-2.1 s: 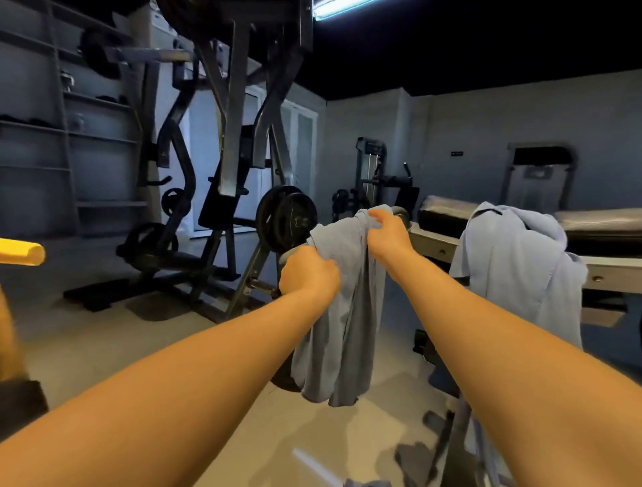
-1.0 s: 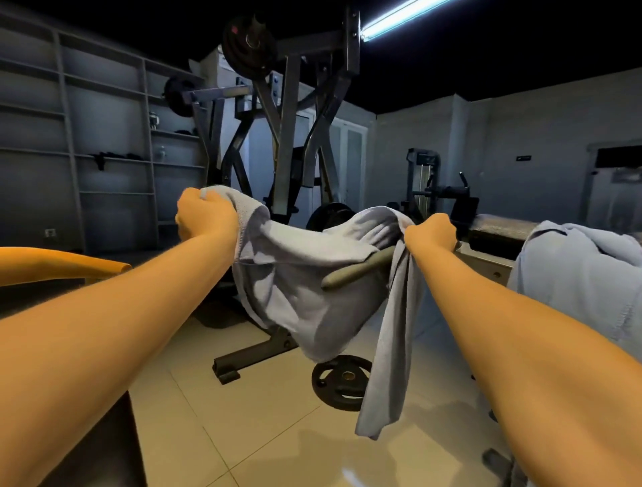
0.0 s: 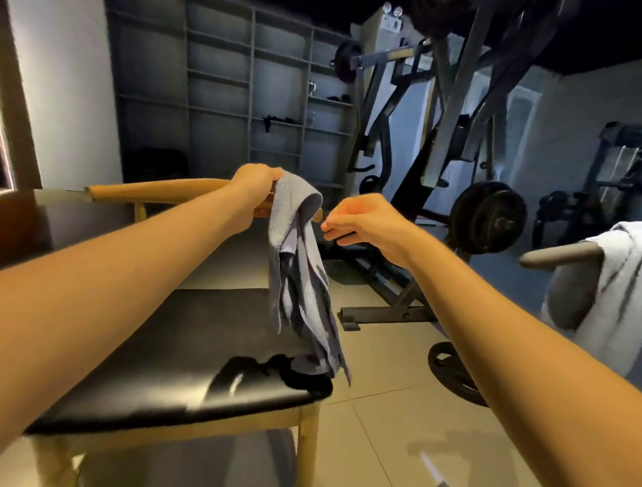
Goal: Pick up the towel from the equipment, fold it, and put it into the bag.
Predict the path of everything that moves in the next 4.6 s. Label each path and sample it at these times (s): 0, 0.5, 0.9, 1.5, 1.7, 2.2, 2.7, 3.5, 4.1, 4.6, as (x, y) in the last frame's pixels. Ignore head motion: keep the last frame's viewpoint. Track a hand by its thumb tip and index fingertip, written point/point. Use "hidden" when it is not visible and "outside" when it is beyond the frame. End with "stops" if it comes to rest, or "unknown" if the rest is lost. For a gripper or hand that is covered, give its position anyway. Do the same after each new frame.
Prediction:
light blue-grey towel: (301, 276) (221, 342) (228, 355) (228, 353) (224, 332) (214, 330) (223, 327) (229, 345) (230, 350) (237, 359)
left hand: (281, 176)/(289, 181) (197, 250)/(202, 259) (164, 333)/(161, 331) (157, 287)/(161, 290) (149, 246)/(153, 251) (173, 237)/(177, 251) (233, 287)/(241, 294) (261, 291)/(261, 291) (266, 289)/(258, 289) (222, 354)/(214, 358)
right hand: (328, 223)/(328, 228) (274, 341)/(270, 333) (300, 373)/(306, 360) (301, 317)/(301, 330) (301, 239)/(300, 248) (287, 243)/(294, 259) (299, 242)/(296, 237) (265, 283)/(256, 290) (269, 300)/(258, 292) (301, 306)/(288, 300)

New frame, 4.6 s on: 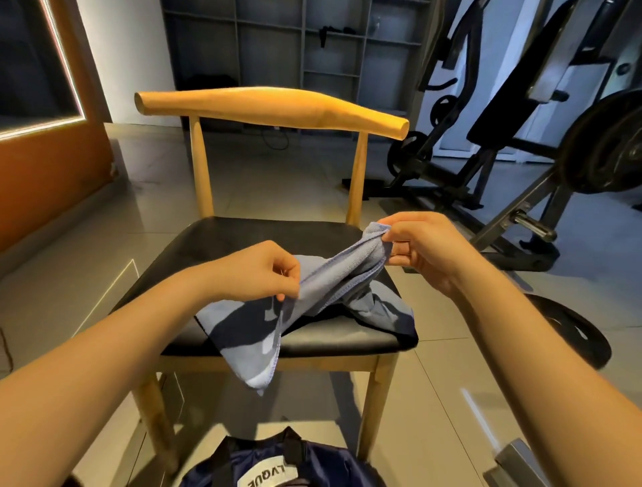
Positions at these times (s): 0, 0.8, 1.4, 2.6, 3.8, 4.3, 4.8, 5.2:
light blue-grey towel: (311, 299) (323, 298) (365, 318) (344, 311) (327, 331) (330, 313) stops
left hand: (294, 292)/(286, 296) (322, 247)/(328, 256) (399, 289)/(397, 294) (274, 314)/(269, 316) (292, 310)/(297, 306) (287, 271)/(287, 270) (295, 258)/(299, 255) (299, 252)/(300, 248)
right hand: (388, 242)/(371, 235) (399, 299)/(399, 313) (440, 322)/(431, 334) (424, 253)/(420, 253) (306, 294)/(315, 300) (331, 250)/(332, 258) (331, 245)/(329, 251) (333, 249)/(332, 256)

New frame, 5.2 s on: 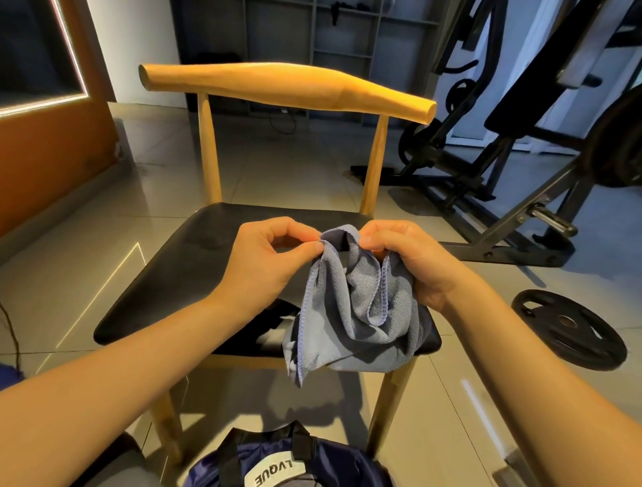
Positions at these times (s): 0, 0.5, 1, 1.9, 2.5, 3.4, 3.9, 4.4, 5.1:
light blue-grey towel: (354, 309) (355, 309) (347, 286) (334, 268) (300, 168) (278, 197) (281, 99) (285, 167) (303, 234)
left hand: (319, 246)/(320, 241) (318, 245)/(320, 240) (265, 209)/(264, 199) (231, 199)/(242, 204) (151, 37)/(162, 41) (67, 7)/(85, 24) (91, 8)/(104, 20) outside (103, 94)/(121, 116)
right hand: (356, 243)/(356, 251) (357, 242)/(359, 251) (424, 204)/(407, 214) (453, 205)/(447, 208) (473, 75)/(476, 88) (462, 22)/(469, 46) outside outside (488, 56)/(503, 83)

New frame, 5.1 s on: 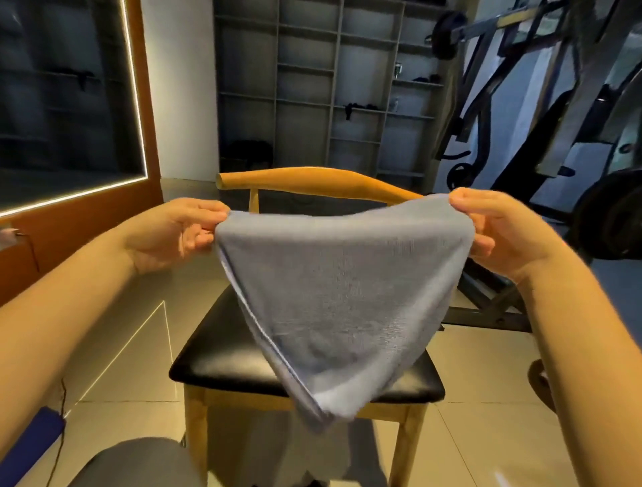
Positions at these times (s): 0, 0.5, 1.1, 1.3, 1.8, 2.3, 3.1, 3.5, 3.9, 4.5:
light blue-grey towel: (341, 296) (318, 354) (317, 337) (319, 329) (323, 319) (324, 325) (309, 328) (316, 324) (322, 318) (323, 327)
left hand: (230, 214)/(239, 226) (263, 285)/(266, 287) (272, 282)/(266, 281) (286, 284)/(284, 283) (340, 349)/(309, 348) (280, 344)/(283, 349) (229, 365)/(236, 362) (347, 383)/(334, 365) (323, 326)/(322, 335) (307, 328)/(309, 336)
right hand: (446, 199)/(452, 217) (379, 281)/(380, 286) (377, 287)/(380, 287) (368, 296)/(368, 297) (338, 354)/(334, 347) (340, 350)/(341, 349) (349, 343)/(338, 342) (367, 340)/(360, 338) (359, 355)/(356, 357) (339, 346)/(342, 356)

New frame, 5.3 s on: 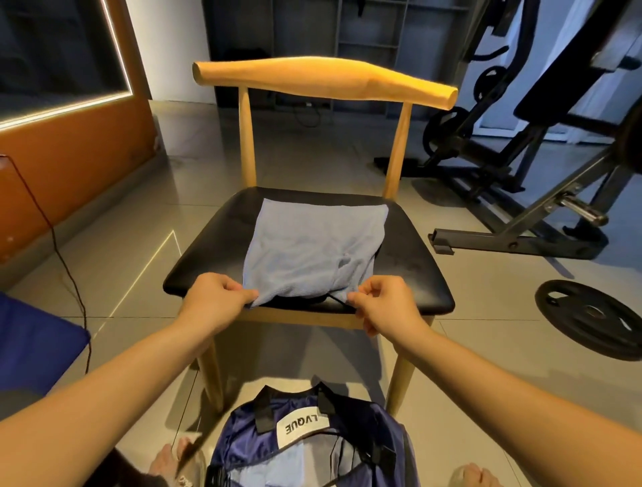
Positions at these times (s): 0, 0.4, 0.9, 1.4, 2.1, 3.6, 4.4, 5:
light blue-grey towel: (314, 251) (322, 251) (323, 260) (322, 264) (325, 267) (325, 271) (326, 271) (323, 266)
left hand: (258, 289)/(249, 304) (243, 277)/(234, 282) (248, 306)/(244, 301) (231, 306)/(239, 299) (231, 287)/(245, 288) (234, 293)/(236, 300) (238, 322)/(240, 320) (220, 312)/(228, 311)
right hand: (349, 294)/(362, 309) (401, 294)/(400, 296) (415, 304)/(414, 307) (416, 320)/(417, 318) (422, 320)/(420, 318) (427, 311)/(425, 308) (432, 311)/(431, 312) (430, 308)/(428, 306)

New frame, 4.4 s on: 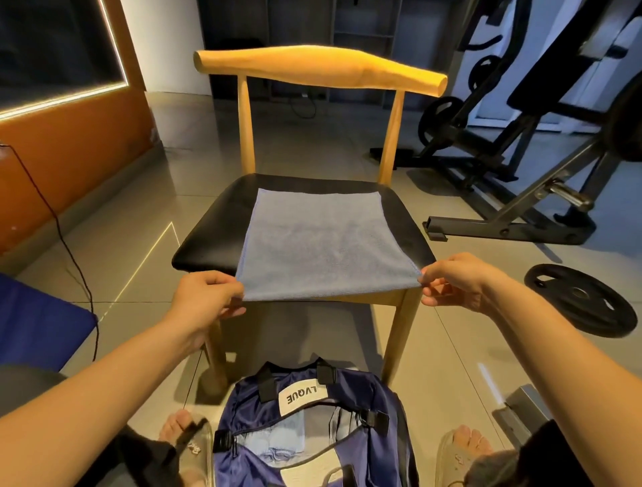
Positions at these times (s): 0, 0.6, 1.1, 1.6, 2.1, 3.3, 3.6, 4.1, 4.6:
light blue-grey towel: (323, 246) (321, 241) (320, 240) (321, 239) (323, 237) (320, 217) (320, 201) (315, 220) (314, 218)
left hand: (243, 293)/(245, 290) (227, 284)/(234, 282) (230, 279)/(235, 278) (244, 274)/(240, 272) (240, 260)/(243, 261) (236, 215)/(237, 221) (245, 170)/(248, 175) (258, 193)/(262, 190) (254, 183)/(252, 193)
right hand: (420, 282)/(420, 283) (419, 279)/(417, 278) (417, 274)/(413, 273) (417, 271)/(415, 270) (421, 273)/(418, 273) (425, 223)/(417, 227) (403, 171)/(399, 178) (368, 193)/(370, 199) (372, 195)/(374, 197)

